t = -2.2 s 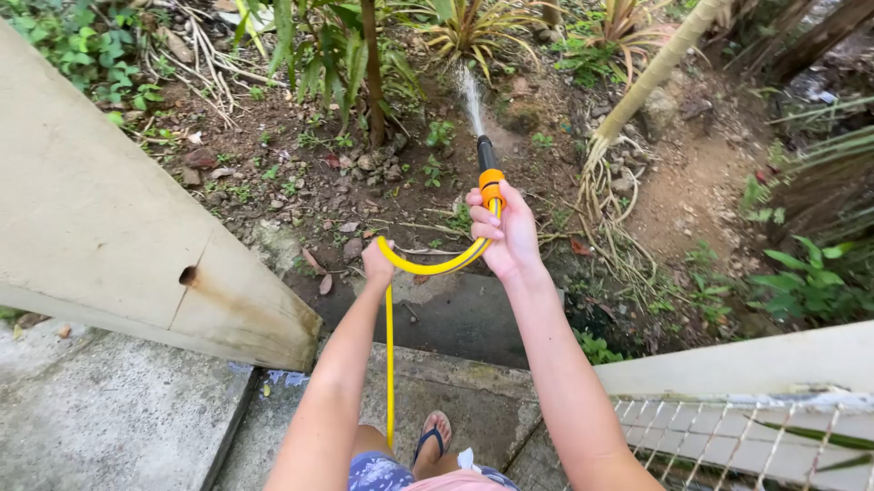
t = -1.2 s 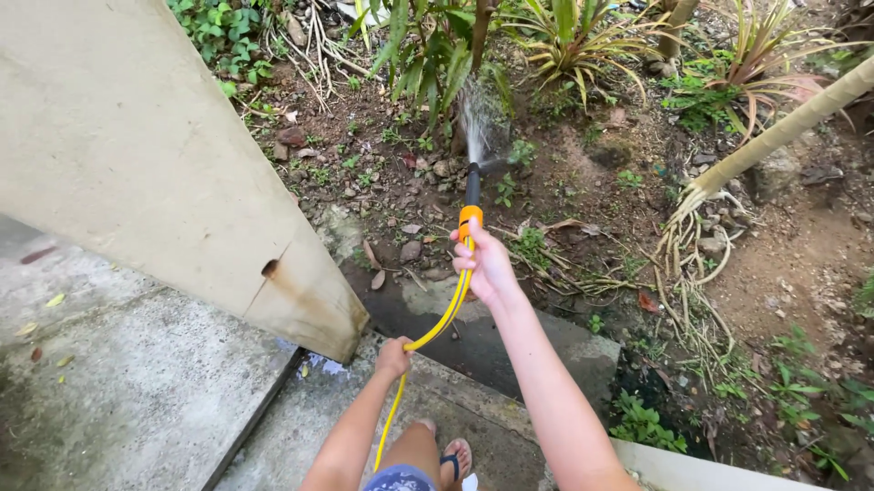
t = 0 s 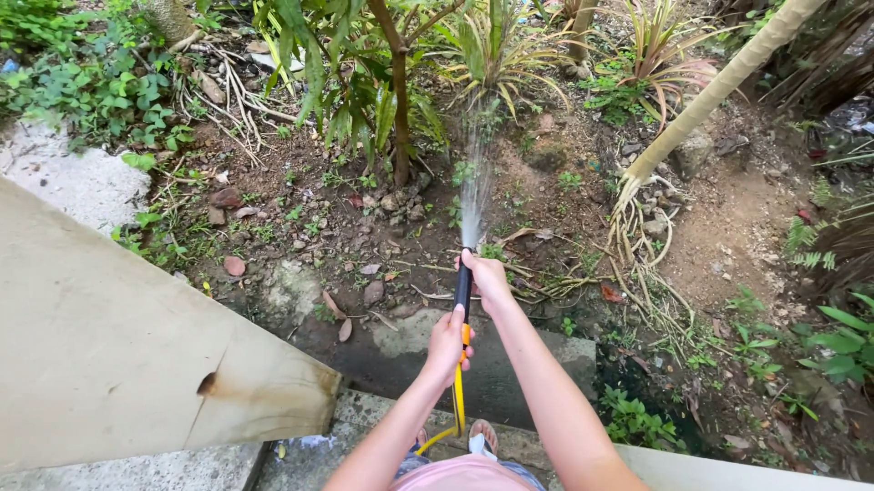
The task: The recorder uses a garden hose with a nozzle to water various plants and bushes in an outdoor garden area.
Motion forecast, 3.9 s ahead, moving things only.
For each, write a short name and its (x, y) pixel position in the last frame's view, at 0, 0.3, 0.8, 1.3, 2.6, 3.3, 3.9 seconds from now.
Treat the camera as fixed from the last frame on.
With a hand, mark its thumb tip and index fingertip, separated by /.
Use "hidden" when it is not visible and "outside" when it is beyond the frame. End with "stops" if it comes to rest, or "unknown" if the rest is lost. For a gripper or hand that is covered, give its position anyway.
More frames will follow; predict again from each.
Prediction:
yellow garden hose with black and orange nozzle: (464, 334) (471, 322) (472, 316) (471, 318) (467, 321) (471, 325) (476, 320)
left hand: (459, 307)/(467, 322) (466, 294)/(477, 309) (463, 289)/(476, 305) (462, 290)/(476, 306) (459, 296)/(474, 310) (463, 296)/(476, 314) (471, 296)/(478, 313)
right hand: (463, 251)/(455, 263) (483, 242)/(466, 240) (479, 234)/(462, 236) (473, 240)/(452, 247) (469, 251)/(453, 249) (464, 248)/(456, 253) (467, 242)/(463, 251)

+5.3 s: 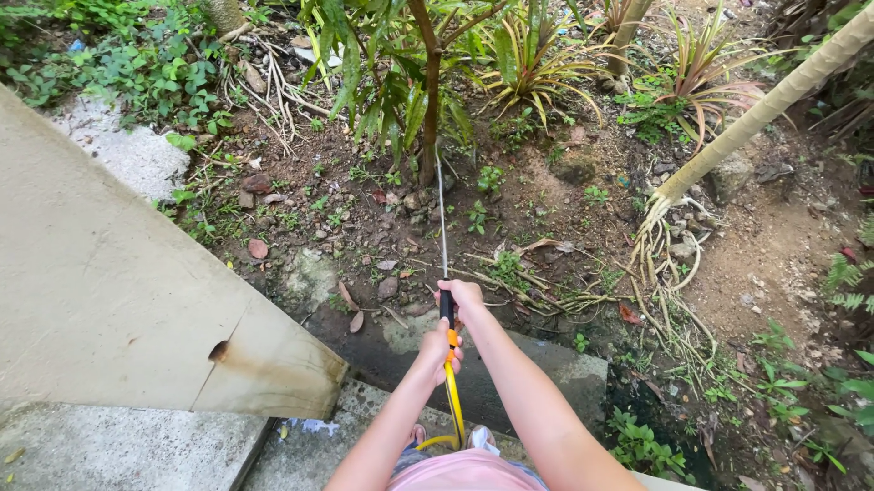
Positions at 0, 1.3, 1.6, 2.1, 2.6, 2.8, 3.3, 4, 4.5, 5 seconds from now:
yellow garden hose with black and orange nozzle: (452, 340) (492, 319) (495, 302) (517, 259) (517, 251) (519, 241) (523, 237) (525, 234) (522, 239) (519, 239)
left hand: (444, 316)/(457, 338) (489, 293)/(498, 315) (495, 280)/(504, 303) (519, 236)/(522, 256) (520, 226)/(507, 234) (511, 227)/(512, 248) (520, 269)/(525, 279) stops
right hand: (439, 281)/(439, 287) (494, 254)/(491, 264) (509, 276)/(495, 290) (527, 246)/(507, 259) (517, 230)/(500, 238) (521, 229)/(510, 234) (528, 225)/(520, 233) (532, 223)/(525, 230) (529, 225)/(520, 233) (525, 227)/(517, 235)

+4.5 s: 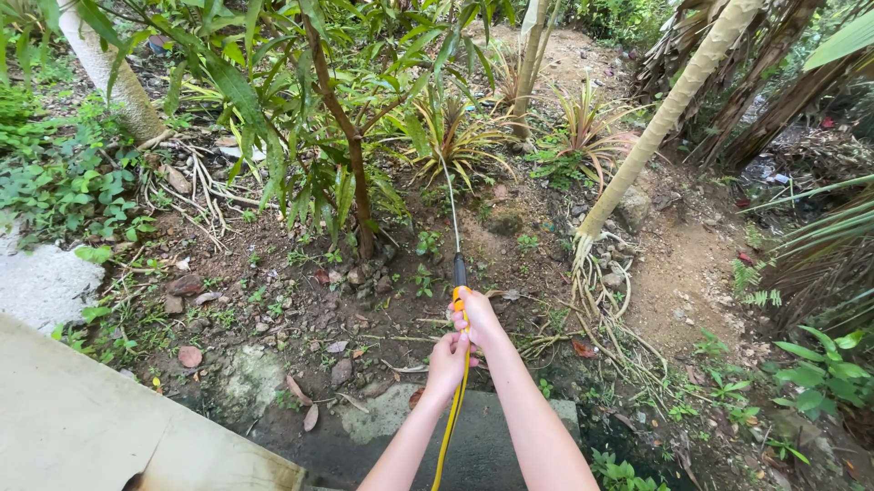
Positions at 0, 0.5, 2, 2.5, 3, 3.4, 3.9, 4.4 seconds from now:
yellow garden hose with black and orange nozzle: (459, 300) (456, 301) (450, 296) (449, 248) (445, 211) (449, 233) stops
left hand: (465, 334)/(471, 339) (463, 335)/(469, 341) (459, 324)/(464, 332) (445, 343)/(447, 339) (446, 279)/(460, 290) (456, 257)/(454, 261) stops
right hand: (461, 287)/(456, 295) (459, 289)/(453, 298) (452, 283)/(449, 293) (447, 235)/(441, 250) (447, 196)/(441, 212) (449, 221)/(443, 237) stops

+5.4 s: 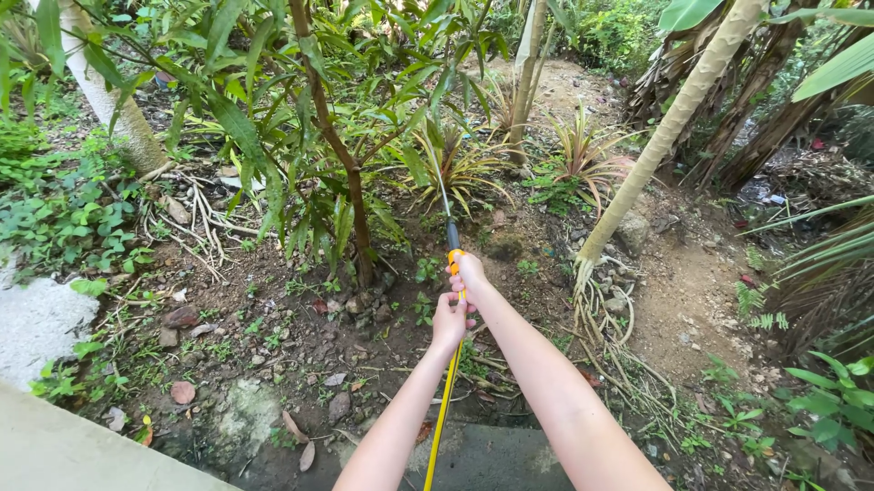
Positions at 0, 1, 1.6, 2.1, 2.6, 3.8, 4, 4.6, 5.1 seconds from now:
yellow garden hose with black and orange nozzle: (455, 261) (461, 263) (459, 264) (462, 267) (466, 278) (479, 283) (514, 282) (544, 286) (543, 287)
left hand: (464, 298)/(462, 296) (471, 300)/(469, 298) (470, 303)/(469, 300) (470, 303)/(469, 302) (476, 308)/(475, 309) (489, 320)/(488, 318) (508, 321)/(508, 318) (534, 328)/(534, 323) (535, 326)/(535, 323)
right hand: (455, 254)/(452, 255) (463, 254)/(458, 264) (461, 256)/(456, 265) (463, 259)/(459, 267) (466, 270)/(464, 279) (480, 275)/(476, 285) (509, 280)/(511, 278) (539, 283)/(542, 281) (538, 285)/(540, 282)

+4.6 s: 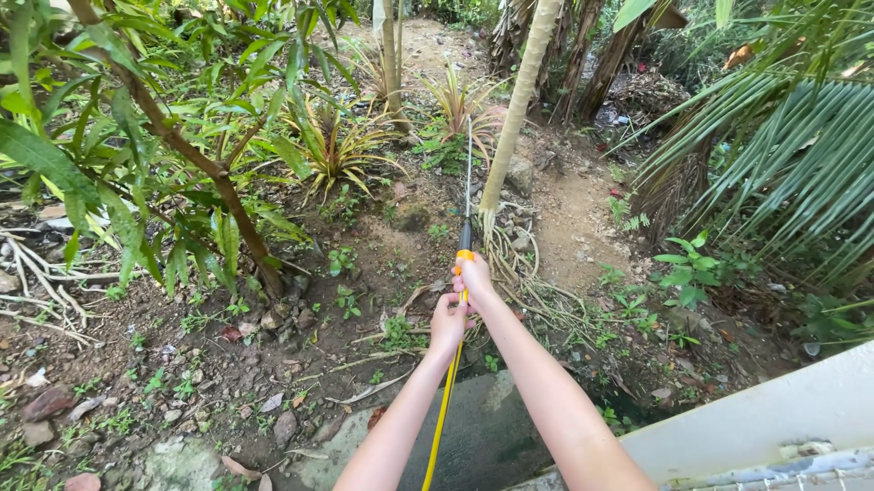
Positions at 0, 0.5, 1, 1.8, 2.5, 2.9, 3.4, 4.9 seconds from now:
yellow garden hose with black and orange nozzle: (463, 261) (463, 262) (463, 260) (468, 262) (459, 264) (427, 263) (406, 264) (404, 261)
left hand: (464, 302)/(463, 298) (465, 300)/(464, 298) (465, 300)/(465, 296) (469, 301)/(468, 299) (460, 303)/(461, 301) (438, 307)/(436, 302) (414, 307)/(414, 301) (410, 307)/(411, 302)
right hand: (458, 259)/(459, 257) (457, 261)/(458, 258) (458, 259)/(459, 256) (462, 260)/(463, 259) (454, 264)/(455, 261) (422, 266)/(422, 254) (398, 265)/(400, 260) (395, 262)/(397, 258)

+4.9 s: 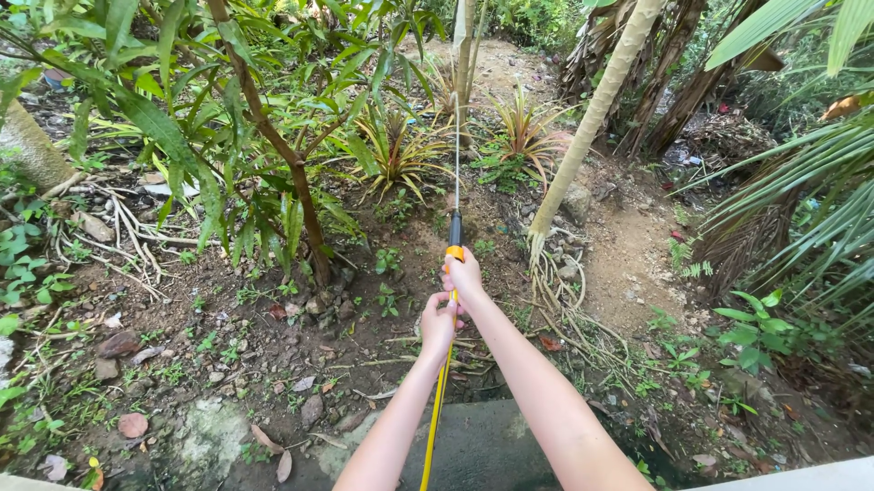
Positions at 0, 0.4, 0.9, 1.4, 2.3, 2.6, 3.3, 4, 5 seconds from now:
yellow garden hose with black and orange nozzle: (455, 256) (453, 257) (453, 257) (468, 271) (476, 268) (475, 269) (482, 270) (513, 279) (523, 305)
left hand: (454, 302)/(455, 298) (453, 304)/(454, 297) (453, 304)/(454, 299) (468, 313)/(468, 309) (477, 309)/(477, 306) (477, 309)/(477, 306) (480, 310)/(480, 309) (506, 317)/(506, 315) (520, 340)/(519, 339)
right hand: (446, 256)/(449, 252) (445, 255)/(447, 252) (445, 257)/(447, 252) (461, 269)/(463, 266) (470, 266)/(472, 263) (469, 265)/(471, 263) (474, 267)/(476, 264) (505, 274)/(507, 274) (519, 300)/(519, 302)

